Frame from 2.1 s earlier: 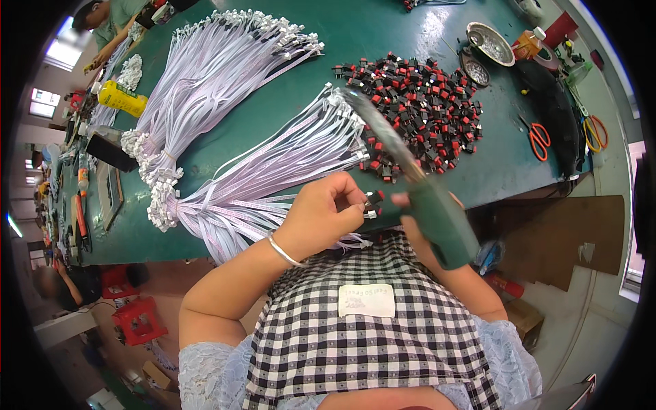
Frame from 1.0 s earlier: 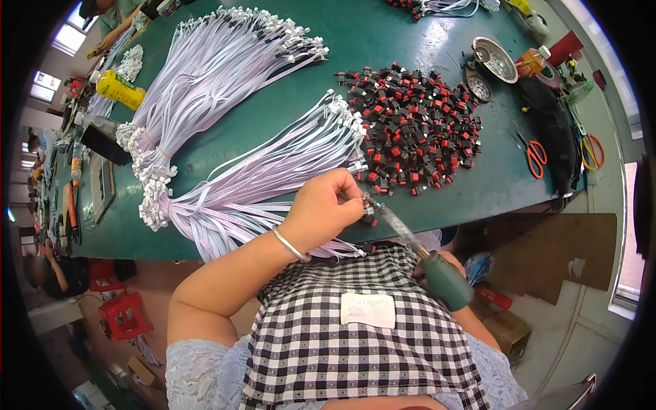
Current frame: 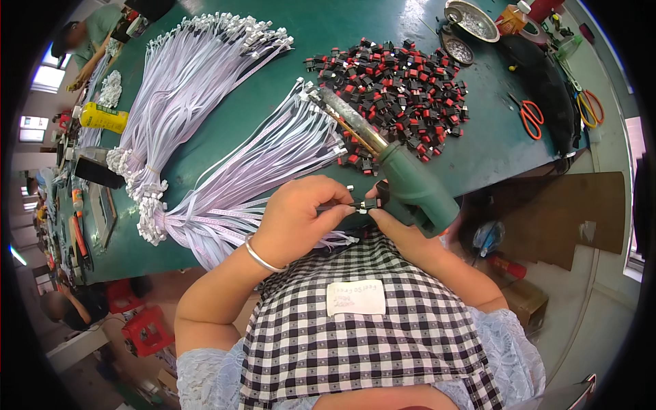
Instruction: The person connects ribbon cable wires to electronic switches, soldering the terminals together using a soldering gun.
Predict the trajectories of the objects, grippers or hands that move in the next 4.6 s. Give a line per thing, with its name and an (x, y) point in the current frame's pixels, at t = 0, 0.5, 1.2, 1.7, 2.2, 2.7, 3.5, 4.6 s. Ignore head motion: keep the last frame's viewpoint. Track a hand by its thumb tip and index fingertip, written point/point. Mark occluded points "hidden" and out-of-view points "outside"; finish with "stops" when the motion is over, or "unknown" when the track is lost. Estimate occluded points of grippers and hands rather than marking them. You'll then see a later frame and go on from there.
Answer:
green soldering gun: (406, 176) (464, 165) (419, 110) (515, 131) (502, 150) (470, 160) (475, 151) (407, 139)
white ribbon cable: (348, 207) (355, 206) (341, 211) (294, 196) (332, 199) (338, 220) (317, 232) hidden
white ribbon cable: hidden hidden hidden hidden hidden hidden (323, 168) (327, 190)
red and black switch: (371, 204) (375, 202) (366, 209) (356, 203) (369, 201) (369, 217) (371, 233) hidden
red and black switch: hidden hidden hidden (463, 170) (448, 193) (421, 202) (420, 190) (365, 187)
left hand: (343, 211)/(342, 203) (353, 209)/(350, 202) (343, 216)/(343, 215) (354, 248)/(355, 240) (321, 187)/(320, 179) (328, 220)/(326, 212) (317, 180)/(311, 174) (324, 201)/(327, 187)
right hand: (373, 210)/(376, 188) (426, 188)/(424, 171) (439, 120)/(434, 99) (469, 169)/(484, 132) (453, 200)/(470, 157) (427, 207)/(440, 164) (428, 194)/(442, 149) (369, 195)/(366, 168)

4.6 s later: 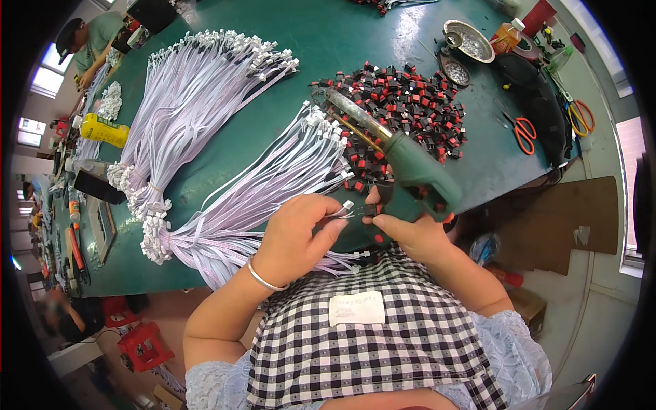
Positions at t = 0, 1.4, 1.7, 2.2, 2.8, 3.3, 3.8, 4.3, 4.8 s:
green soldering gun: (411, 164) (451, 264) (440, 263) (436, 261) (386, 160) (397, 160) (392, 167) (393, 162) (395, 178)
white ribbon cable: (336, 213) (324, 200) (325, 198) (326, 195) (333, 208) (328, 202) (329, 207) (330, 211) (338, 211)
red and black switch: (372, 210) (344, 204) (346, 201) (347, 201) (360, 208) (363, 206) (360, 210) stops
left hand: (334, 224)/(336, 211) (338, 203)/(336, 203) (339, 200)/(337, 200) (339, 196)/(338, 197) (341, 218)/(337, 212) (336, 221)/(334, 200) (340, 222)/(337, 208) (343, 221)/(335, 217) (342, 224)/(342, 217)
right hand: (376, 217)/(373, 192) (432, 251)/(422, 238) (423, 265)/(423, 257) (419, 263)/(419, 244) (364, 210)/(363, 185) (364, 204)/(366, 191) (363, 211)/(363, 195) (369, 205)/(372, 184) (365, 217)/(364, 195)

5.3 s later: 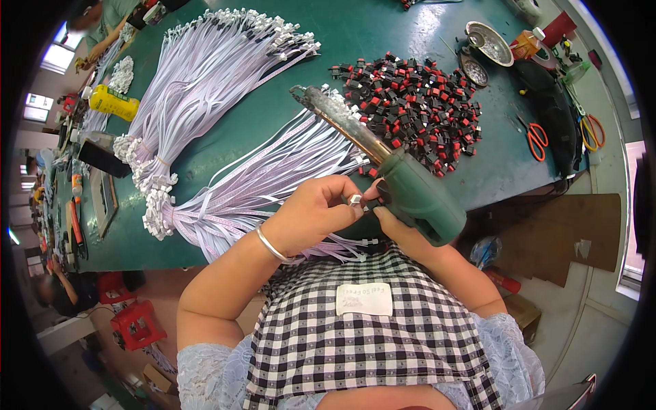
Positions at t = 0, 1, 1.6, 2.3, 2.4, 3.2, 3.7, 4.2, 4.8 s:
green soldering gun: (408, 182) (451, 263) (466, 228) (420, 182) (420, 185) (557, 179) (424, 126) (545, 100) (480, 140)
white ribbon cable: (354, 201) (344, 183) (345, 191) (355, 207) (356, 208) (350, 221) (365, 248) (350, 220) (350, 220)
white ribbon cable: hidden hidden hidden hidden hidden hidden hidden (351, 162) (371, 188)
red and black switch: (371, 204) (365, 191) (365, 195) (378, 211) (378, 212) (369, 228) (377, 247) (380, 205) (380, 205)
red and black switch: hidden hidden hidden hidden hidden hidden hidden (496, 121) (430, 181)
left hand: (360, 209)/(357, 209) (359, 193)/(357, 190) (358, 196)/(353, 197) (356, 221)/(354, 208) (358, 221)/(355, 210) (352, 231)/(350, 225) (359, 251)/(364, 240) (346, 165)/(342, 150) (346, 194)/(358, 189)
right hand: (378, 211)/(376, 179) (426, 265)/(429, 254) (422, 240)/(426, 211) (386, 214)/(390, 191) (385, 217)/(389, 191) (517, 183)/(533, 148) (449, 122)/(439, 108) (506, 123)/(518, 96) (439, 186)/(448, 149)

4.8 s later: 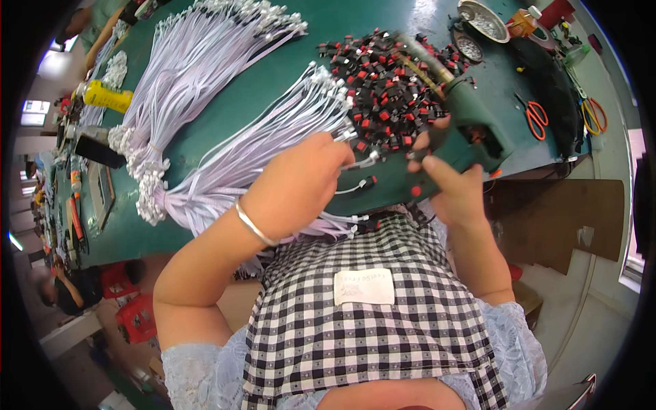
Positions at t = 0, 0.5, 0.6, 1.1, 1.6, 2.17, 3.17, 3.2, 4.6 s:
green soldering gun: (469, 113) (444, 147) (442, 162) (433, 156) (415, 152) (464, 244) (497, 208) (493, 198) (413, 149)
white ribbon cable: (357, 164) (347, 182) (350, 186) (353, 195) (352, 197) (344, 171) (347, 168) (348, 170) (341, 184)
red and black switch: (418, 156) (394, 186) (391, 191) (383, 195) (377, 194) (364, 183) (366, 183) (367, 182) (373, 182)
left hand: (332, 171)/(344, 165) (340, 196)/(345, 181) (345, 198)/(348, 189) (358, 209)/(351, 205) (358, 205)/(356, 202) (356, 174)/(353, 176) (356, 172)/(354, 175) (358, 174)/(355, 176) (355, 196)/(351, 157)
right hand: (428, 160)/(437, 123) (397, 199)/(410, 151) (392, 202)/(401, 158) (390, 201)/(393, 165) (382, 197)/(384, 167) (439, 240)/(439, 219) (457, 213)/(450, 199) (459, 210)/(452, 191) (377, 184)/(385, 165)

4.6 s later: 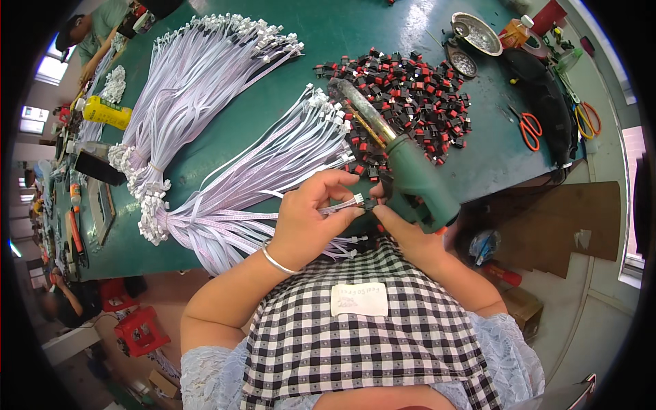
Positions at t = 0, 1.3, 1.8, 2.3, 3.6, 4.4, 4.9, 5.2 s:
green soldering gun: (412, 169) (411, 197) (456, 263) (447, 261) (419, 191) (441, 95) (376, 85) (497, 58)
white ribbon cable: (341, 205) (357, 208) (351, 187) (352, 187) (349, 206) (308, 207) stops
left hand: (355, 217)/(351, 179) (360, 212)/(353, 209) (355, 193)/(347, 191) (355, 191)/(349, 191) (360, 217)/(352, 199) (396, 358)/(413, 363) outside outside
right hand: (377, 205)/(384, 186) (385, 207)/(384, 183) (427, 262)/(432, 247) (424, 261)/(428, 252) (381, 218)/(380, 198) (432, 119)/(444, 96) (398, 104)/(396, 77) (463, 87)/(468, 57)

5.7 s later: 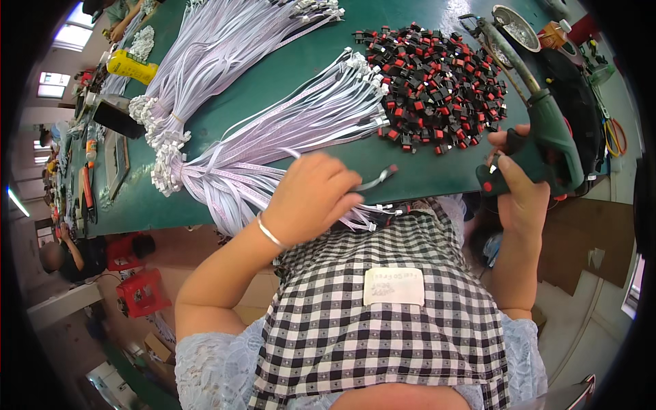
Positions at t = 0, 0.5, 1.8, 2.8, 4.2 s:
green soldering gun: (548, 128) (538, 140) (461, 110) (521, 129) (560, 176)
white ribbon cable: (367, 184) (338, 198) hidden hidden hidden
white ribbon cable: hidden (337, 127) (359, 153) (384, 153) (301, 184)
red and black switch: (391, 170) (389, 204) hidden hidden hidden
red and black switch: (494, 164) (488, 170) (404, 158) (469, 145) (504, 183)
left hand: (351, 198)/(352, 184) (327, 124)/(328, 119) (353, 165)/(369, 154) (375, 166)/(379, 151) (454, 14)/(444, 14)
right hand: (504, 159)/(518, 125) (490, 174)/(507, 139) (411, 160)/(426, 120) (479, 152)/(494, 120) (513, 183)/(533, 163)

